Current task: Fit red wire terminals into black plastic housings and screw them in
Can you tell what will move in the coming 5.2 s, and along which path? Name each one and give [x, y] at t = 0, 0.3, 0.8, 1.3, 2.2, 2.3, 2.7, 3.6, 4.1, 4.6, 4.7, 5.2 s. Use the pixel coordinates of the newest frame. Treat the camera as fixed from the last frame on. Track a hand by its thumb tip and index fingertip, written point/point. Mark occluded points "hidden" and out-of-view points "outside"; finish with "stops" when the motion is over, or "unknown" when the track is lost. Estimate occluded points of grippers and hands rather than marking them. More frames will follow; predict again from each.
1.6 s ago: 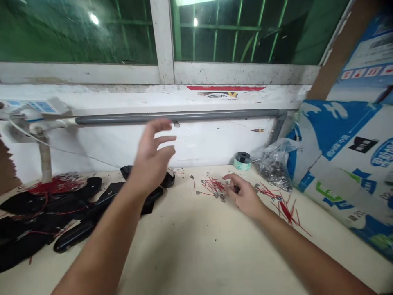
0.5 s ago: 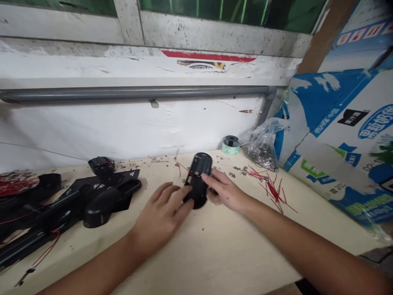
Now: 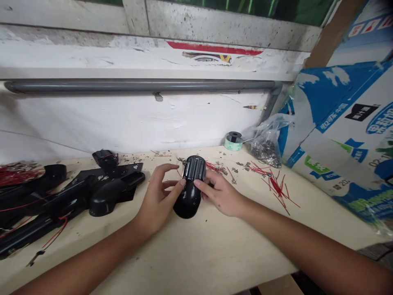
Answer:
black plastic housing: [190, 188] [184, 195] [183, 201] [179, 217] [180, 223] [180, 223] [182, 221] [185, 203] [196, 208] [195, 208] [194, 206] [194, 202]
small green tool: hidden hidden [209, 170] [203, 175] [196, 184] [196, 184] [196, 183] [212, 189] [214, 188] [213, 190] [213, 189] hidden
left hand: [184, 180]/[178, 169] [183, 176]/[181, 177] [188, 179]/[187, 180] [192, 189]/[189, 198] [195, 195]/[191, 204] [195, 195]/[192, 204] [193, 193]/[191, 201] [188, 181]/[187, 181] [176, 189]/[191, 185] [184, 193]/[192, 192] [183, 192]/[191, 191] [187, 190]/[191, 195]
right hand: [195, 182]/[191, 184] [189, 188]/[186, 179] [200, 170]/[201, 167] [198, 175]/[195, 174] [190, 186]/[188, 183] [191, 186]/[188, 184] [190, 183]/[189, 182] [198, 175]/[203, 183] [198, 175]/[203, 182] [198, 173]/[198, 182] [198, 172]/[200, 182] [200, 170]/[201, 180]

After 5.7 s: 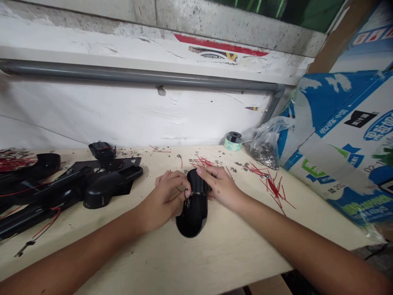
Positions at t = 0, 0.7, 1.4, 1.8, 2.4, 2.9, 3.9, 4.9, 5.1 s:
left hand: [187, 190]/[190, 196] [194, 195]/[191, 199] [191, 192]/[191, 197] [190, 191]/[192, 197] [190, 195]/[194, 200] [193, 190]/[197, 197] [187, 194]/[192, 199] [191, 195]/[198, 200] [190, 194]/[197, 198]

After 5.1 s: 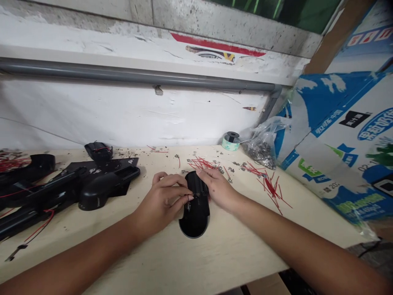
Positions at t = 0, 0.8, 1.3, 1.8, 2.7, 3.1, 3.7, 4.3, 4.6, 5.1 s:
black plastic housing: [196, 204] [196, 205] [193, 203] [193, 206] [199, 188] [188, 193] [186, 186] [190, 191] stops
small green tool: hidden hidden hidden hidden hidden [205, 174] [197, 177] [194, 186] stops
left hand: [188, 195]/[195, 198] [186, 195]/[194, 201] [184, 192]/[192, 198] [185, 194]/[191, 203] [187, 181]/[190, 177] [186, 179]/[192, 179] [184, 179]/[187, 172] [188, 181]/[190, 176] stops
right hand: [195, 168]/[199, 184] [195, 168]/[199, 184] [195, 167]/[198, 183] [194, 168]/[198, 184] [205, 158]/[203, 169] [204, 163]/[203, 163] [195, 173]/[198, 171] [189, 181]/[192, 178] [188, 184]/[192, 180] [189, 181]/[193, 178]

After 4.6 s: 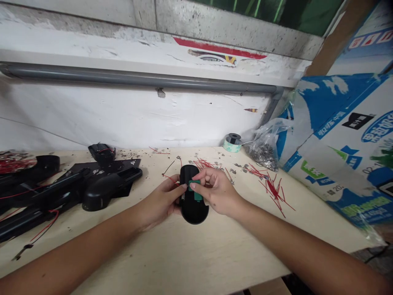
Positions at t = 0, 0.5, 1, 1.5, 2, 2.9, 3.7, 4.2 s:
black plastic housing: [193, 194] [192, 194] [192, 196] [190, 195] [180, 191] [181, 193] [182, 188] [181, 188]
small green tool: [196, 189] [197, 188] [196, 191] [199, 187] [204, 185] [205, 184] [205, 184] [221, 170]
left hand: [192, 184]/[192, 181] [189, 184]/[191, 179] [191, 186]/[193, 183] [191, 186]/[191, 181] [183, 178]/[187, 180] [186, 186]/[189, 177] [185, 182]/[190, 178] [183, 182]/[185, 177]
right hand: [190, 186]/[194, 181] [191, 183]/[195, 180] [189, 187]/[194, 182] [193, 180]/[197, 176] [197, 178]/[200, 174] [199, 178]/[199, 172] [200, 178]/[197, 173] [214, 170]/[212, 169]

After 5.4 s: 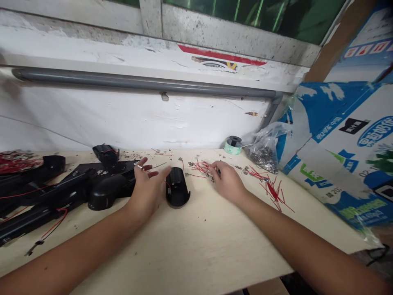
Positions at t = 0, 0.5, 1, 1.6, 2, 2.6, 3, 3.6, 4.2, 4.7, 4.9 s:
black plastic housing: [177, 187] [176, 186] [175, 179] [174, 181] [174, 181] [172, 180] [173, 180] [169, 179] [170, 180] [183, 185] [184, 188]
small green tool: [218, 171] [216, 176] [207, 187] [198, 181] [198, 183] [200, 183] [201, 181] [208, 173] [207, 180] [204, 185] [206, 185]
red wire with metal terminal: [196, 175] [195, 175] [191, 185] [188, 186] [189, 187] [190, 187] [191, 187] [191, 188] [192, 189] [203, 217] [202, 209]
left hand: [169, 164]/[149, 158] [178, 176]/[180, 165] [193, 187]/[197, 188] [188, 187]/[190, 191] [188, 188]/[191, 192] [189, 190]/[192, 195] [190, 190]/[192, 195] [190, 187]/[193, 191] [190, 190]/[193, 193] [201, 214]/[205, 221] [199, 207]/[204, 211]
right hand: [211, 168]/[211, 171] [204, 170]/[203, 174] [195, 184]/[192, 185] [194, 180]/[196, 178] [193, 180]/[196, 178] [194, 183]/[197, 180] [195, 183]/[196, 180] [202, 171]/[205, 170] [198, 181]/[198, 180] [191, 182]/[194, 194] [192, 184]/[197, 194]

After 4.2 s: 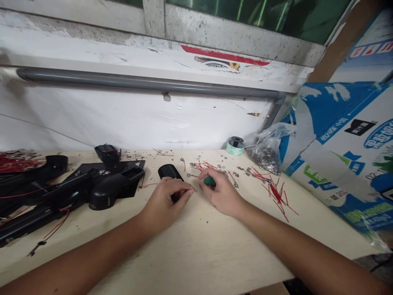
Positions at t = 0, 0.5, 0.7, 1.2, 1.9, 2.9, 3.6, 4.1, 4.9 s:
black plastic housing: [172, 181] [185, 186] [186, 189] [191, 192] [193, 192] [199, 174] [187, 186] [184, 187] [187, 192]
small green tool: [209, 181] [207, 186] [208, 186] [209, 185] [211, 183] hidden hidden [201, 181] [198, 190]
red wire with metal terminal: [194, 190] [205, 218] [205, 210] [185, 186] [186, 188] hidden hidden hidden hidden
left hand: [192, 191]/[195, 194] [203, 216]/[208, 223] [202, 208]/[207, 212] [186, 186]/[189, 189] [187, 187]/[190, 188] [179, 179]/[172, 166] [189, 180]/[188, 164] [187, 179]/[189, 171] [191, 183]/[194, 175]
right hand: [200, 182]/[200, 181] [193, 183]/[196, 195] [194, 185]/[199, 195] [196, 183]/[200, 189] [196, 181]/[204, 185] [204, 170]/[208, 178] [194, 181]/[197, 185] [196, 177]/[199, 176] [192, 183]/[200, 184]

